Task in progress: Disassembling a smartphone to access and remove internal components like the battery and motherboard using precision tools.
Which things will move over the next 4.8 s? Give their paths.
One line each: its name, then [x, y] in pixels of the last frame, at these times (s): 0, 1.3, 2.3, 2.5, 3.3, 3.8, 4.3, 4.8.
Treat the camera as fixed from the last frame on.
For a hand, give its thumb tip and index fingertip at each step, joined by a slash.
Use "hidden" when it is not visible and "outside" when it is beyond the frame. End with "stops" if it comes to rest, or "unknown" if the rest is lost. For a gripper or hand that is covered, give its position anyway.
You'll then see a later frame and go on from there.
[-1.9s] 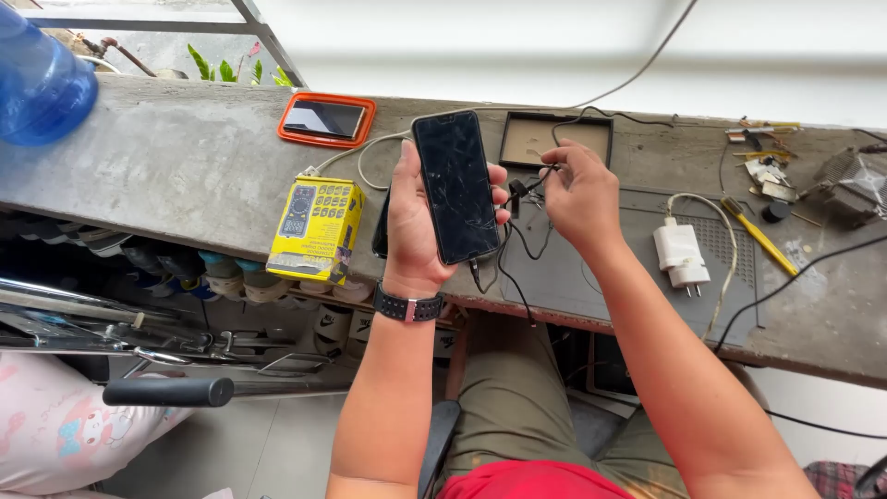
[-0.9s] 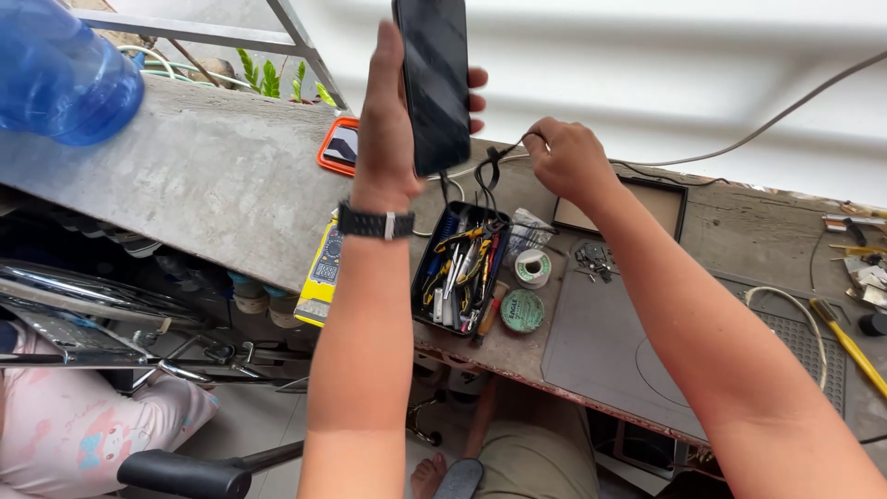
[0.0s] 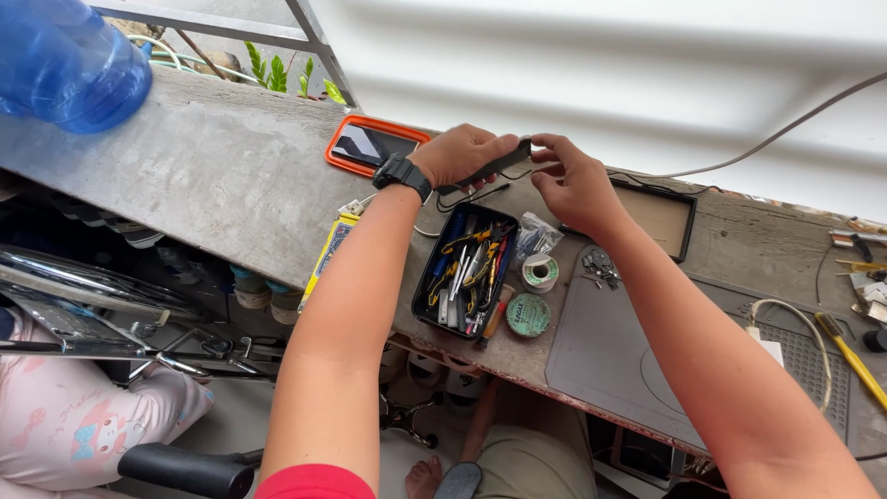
black smartphone with cracked screen: [488, 166] [333, 159] [339, 181] [344, 182] [337, 179] [326, 172] [314, 175] [325, 177]
black multi-lead cable: [510, 175] [453, 159] stops
left hand: [518, 139]/[503, 171] [281, 164]/[303, 143] [308, 181]/[314, 194] [321, 184]/[318, 182] [342, 183]/[311, 179] [327, 179]/[302, 169] [317, 180]/[301, 170] [326, 189]/[296, 178]
right hand: [537, 177]/[534, 140] [505, 188]/[499, 168] [520, 194]/[512, 182] [526, 196]/[517, 183] [527, 204]/[521, 188] [406, 229]/[385, 224] [349, 213]/[376, 213] [378, 230]/[382, 215]

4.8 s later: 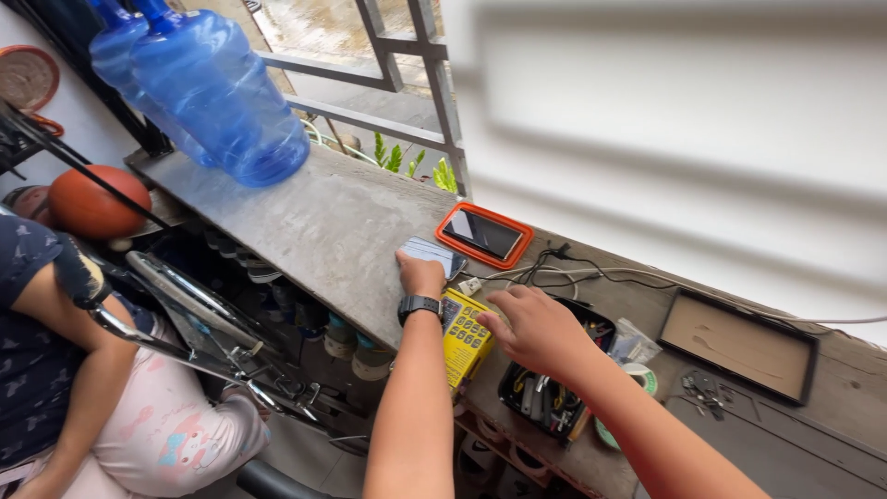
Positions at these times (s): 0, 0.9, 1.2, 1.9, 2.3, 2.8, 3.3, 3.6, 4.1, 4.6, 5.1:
black smartphone with cracked screen: [431, 258] [441, 273] stops
white charger with cable: outside outside outside outside outside outside outside outside [660, 456] outside [483, 491]
left hand: [429, 267]/[405, 254] [521, 291]/[527, 282] [647, 415]/[653, 409] outside outside outside outside outside outside outside outside
right hand: [485, 316]/[487, 302] outside outside outside outside outside outside outside outside outside outside

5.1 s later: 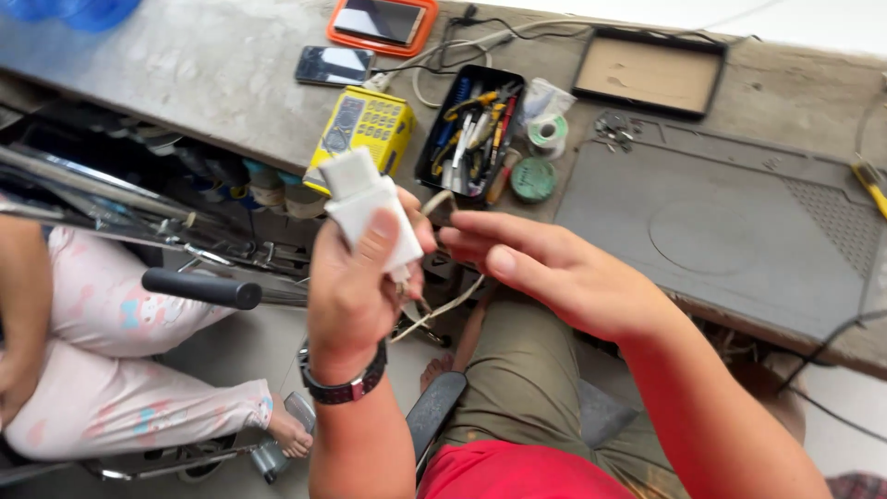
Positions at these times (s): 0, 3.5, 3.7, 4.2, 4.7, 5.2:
white charger with cable: [370, 211] hidden hidden hidden [258, 61] [258, 61]
right hand: [499, 254]/[459, 219] [689, 357]/[675, 341] [682, 356]/[669, 338] [661, 354]/[645, 339] [637, 340]/[634, 324] [628, 360]/[624, 346]

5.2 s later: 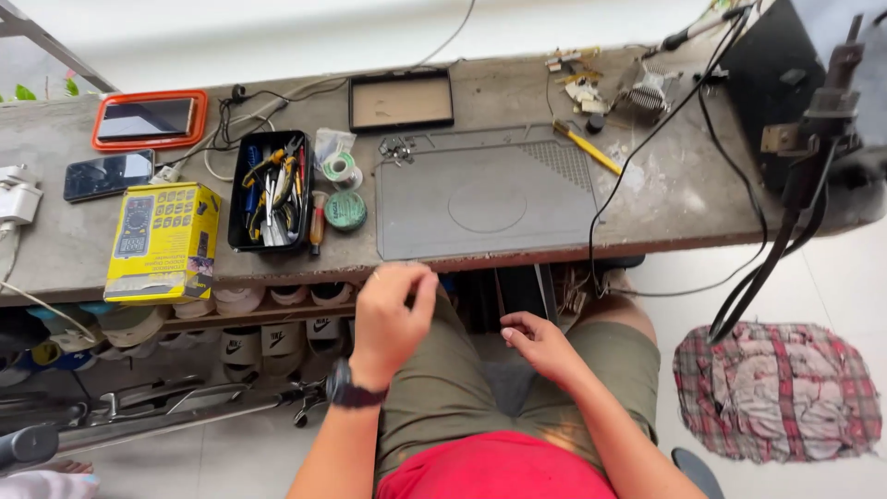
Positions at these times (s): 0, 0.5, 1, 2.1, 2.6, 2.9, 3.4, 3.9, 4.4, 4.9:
white phone body with battery and motherboard: hidden hidden [517, 290] [561, 396] [552, 285] [472, 211] [439, 182] [459, 171] [463, 138] [458, 145]
white phone back cover: hidden hidden hidden [561, 396] [552, 285] [472, 211] [439, 182] [462, 170] [466, 125] [465, 134]
left hand: [437, 279]/[435, 279] [451, 244]/[435, 223] [451, 245]/[437, 223] [454, 245]/[440, 228] [455, 229]/[469, 215] [441, 196]/[484, 164] [385, 148]/[450, 133] [476, 167]/[424, 123] [506, 193]/[436, 106] [496, 195]/[429, 103]
right hand: [507, 331]/[501, 322] [509, 330]/[509, 325] [506, 318]/[538, 306] [626, 430]/[556, 418] [629, 322]/[545, 312] [542, 234]/[477, 237] [496, 204]/[490, 198] [490, 204]/[480, 187] [496, 151]/[488, 137] [499, 162]/[493, 162]

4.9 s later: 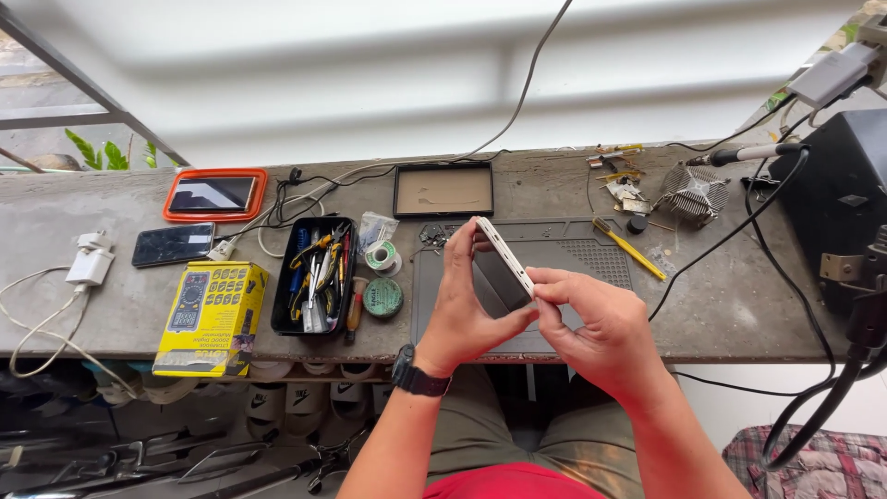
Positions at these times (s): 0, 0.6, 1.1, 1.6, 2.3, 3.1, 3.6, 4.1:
white phone body with battery and motherboard: [500, 268] [495, 250] [474, 265] [444, 301] [426, 327] [501, 316] [485, 312] [483, 320]
white phone back cover: [507, 258] [502, 242] [515, 246] [533, 247] [571, 245] [566, 228] stops
left hand: [534, 313]/[473, 221] [522, 273]/[466, 207] [482, 284]/[446, 214] [434, 321]/[374, 266] [398, 361]/[360, 299] [454, 316]/[454, 255] [458, 277]/[449, 265] [452, 274]/[452, 262]
right hand: [540, 294]/[535, 296] [536, 276]/[534, 288] [561, 264]/[535, 250] [530, 296]/[558, 258] [558, 286]/[569, 264] [592, 257]/[586, 242] stops

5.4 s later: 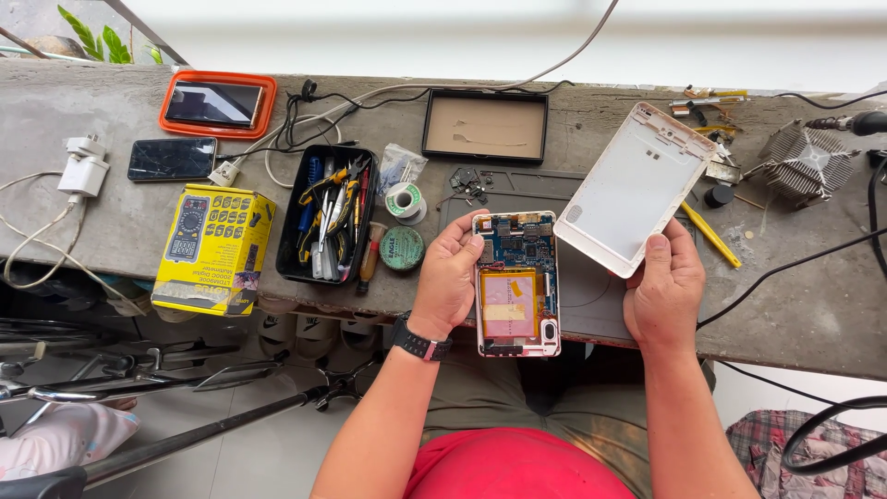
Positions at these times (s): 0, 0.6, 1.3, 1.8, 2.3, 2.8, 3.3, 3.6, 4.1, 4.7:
white phone body with battery and motherboard: [517, 284] [521, 288] [529, 286] [542, 289] [548, 289] [507, 293] stops
white phone back cover: [635, 190] [607, 157] [596, 150] stops
yellow and black pliers: [326, 182] [326, 182] [326, 182] [326, 182] [326, 182] [326, 182] [326, 182] [252, 182] [206, 215] [207, 214]
left hand: [480, 237]/[485, 212] [491, 241]/[480, 206] [515, 235]/[505, 200] [586, 243]/[609, 219] [580, 264]/[617, 255] [344, 253]/[343, 241] [347, 223]/[336, 217] [266, 224]/[259, 219] [238, 238]/[218, 228] [338, 230]/[323, 230]
right hand: [661, 233]/[656, 210] [652, 176]/[650, 159] [568, 242]/[569, 226] [600, 289]/[609, 269] [595, 284]/[594, 274] [429, 247]/[411, 241] [372, 212]/[362, 208] [370, 213]/[362, 208] [360, 203]/[347, 197] [369, 190]/[360, 184]

